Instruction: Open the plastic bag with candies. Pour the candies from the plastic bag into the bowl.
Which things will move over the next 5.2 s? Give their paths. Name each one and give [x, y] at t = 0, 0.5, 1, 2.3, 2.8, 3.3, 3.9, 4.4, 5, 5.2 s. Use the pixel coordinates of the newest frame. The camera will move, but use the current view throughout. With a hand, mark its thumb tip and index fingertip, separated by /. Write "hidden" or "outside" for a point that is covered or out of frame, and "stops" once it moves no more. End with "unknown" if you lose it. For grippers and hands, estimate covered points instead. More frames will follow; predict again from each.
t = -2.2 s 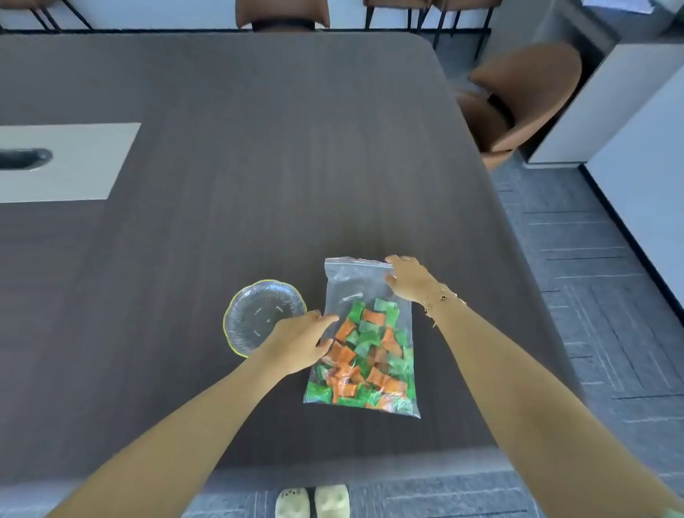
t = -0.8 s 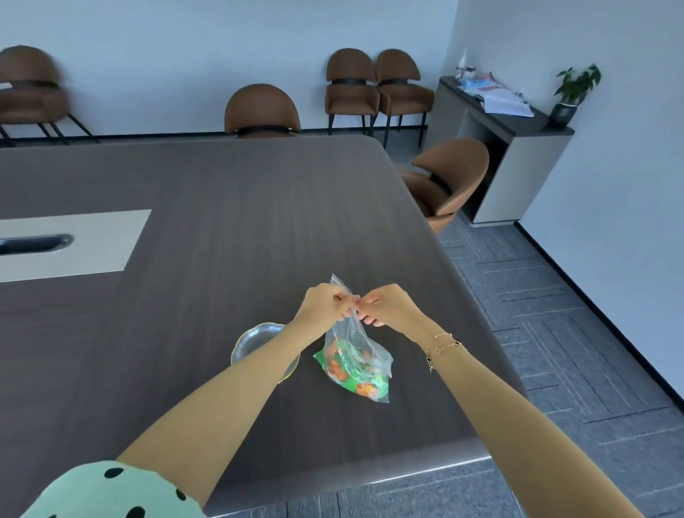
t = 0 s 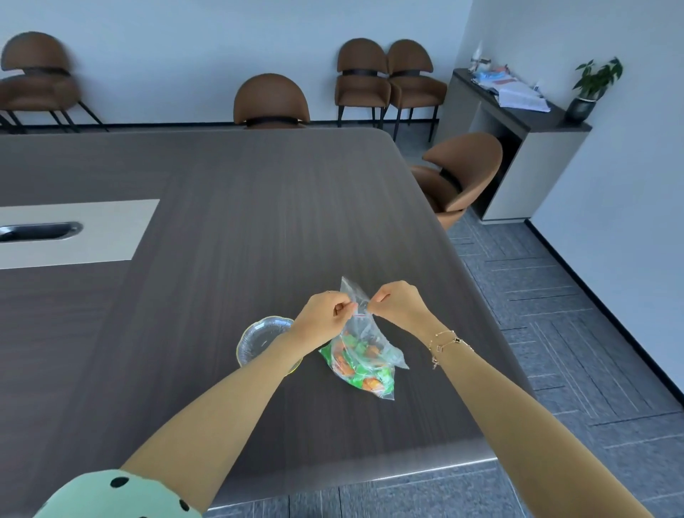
clear plastic zip bag: [363, 347] [358, 347] [356, 351] [327, 331] [296, 332] [276, 356] [261, 360] [259, 363] [263, 355] [263, 352]
pile of orange and green candies: [361, 367] [360, 368] [359, 371] [347, 373] [297, 371] [277, 379] [266, 381] [265, 378] [263, 358] [263, 355]
left hand: [352, 305]/[342, 321] [331, 318]/[322, 328] [315, 327]/[303, 338] [288, 385]/[288, 326] [300, 380]/[277, 343] [264, 385]/[264, 382] [250, 375]/[250, 372] [248, 370]/[247, 375] [251, 355]/[239, 342] [245, 354]/[242, 345]
right hand: [371, 305]/[378, 309] [375, 308]/[378, 308] [379, 333]/[383, 313] [347, 310]/[340, 326] [313, 314]/[303, 324] [268, 351]/[270, 354] [243, 366]/[261, 349] [256, 359]/[275, 354] [269, 344]/[277, 343] [268, 334]/[277, 343]

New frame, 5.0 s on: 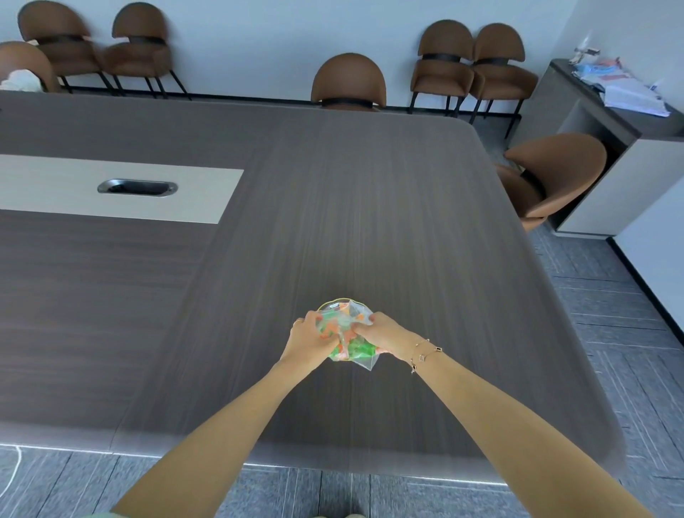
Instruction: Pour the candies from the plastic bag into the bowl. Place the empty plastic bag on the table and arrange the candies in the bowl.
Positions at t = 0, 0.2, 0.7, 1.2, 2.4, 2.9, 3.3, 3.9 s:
clear plastic zip bag: [347, 335] [347, 332] [346, 329] [345, 327] [350, 311] [351, 299] [350, 295] [330, 259]
left hand: [338, 333]/[325, 318] [331, 331]/[326, 322] [327, 315]/[328, 308] [323, 306]/[315, 306] [331, 302]/[319, 299] [323, 273]/[316, 274] [313, 263]/[301, 273] [283, 226]/[281, 237]
right hand: [355, 326]/[359, 326] [355, 316]/[361, 326] [356, 349]/[352, 323] [369, 311]/[365, 299] [378, 298]/[384, 290] [395, 269]/[389, 275] [391, 258]/[387, 263] [377, 224]/[374, 234]

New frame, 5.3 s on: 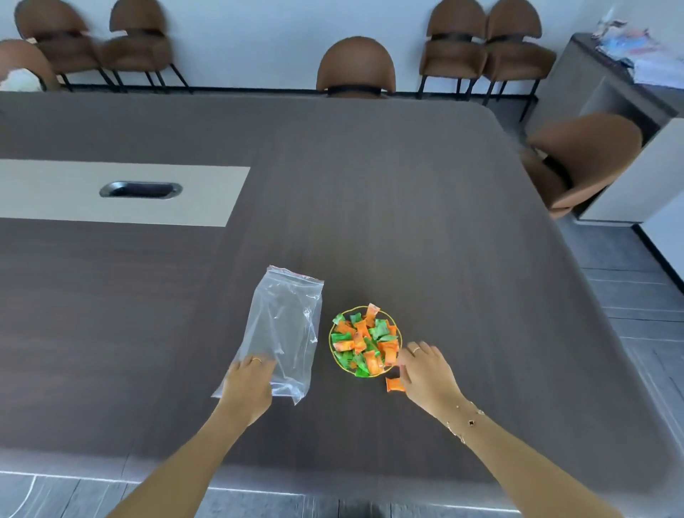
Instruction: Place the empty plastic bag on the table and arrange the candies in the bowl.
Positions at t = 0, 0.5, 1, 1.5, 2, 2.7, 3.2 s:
gold-rimmed glass bowl: [364, 342] [364, 342] [364, 342] [366, 342] [367, 342] [376, 253] [376, 188]
pile of orange and green candies: [364, 343] [364, 343] [364, 343] [366, 343] [367, 344] [376, 255] [376, 190]
orange wrapped candy: [395, 385] [401, 387] [382, 339] hidden hidden hidden hidden
left hand: [260, 380]/[273, 357] [312, 370]/[316, 357] [332, 352]/[331, 343] [339, 342]/[327, 323] [339, 344]/[344, 327] [351, 252]/[359, 239] [358, 185]/[361, 177]
right hand: [403, 372]/[403, 370] [402, 400]/[405, 390] [378, 340]/[381, 327] [404, 336]/[404, 328] [400, 339]/[396, 328] [410, 252]/[404, 241] [401, 185]/[397, 181]

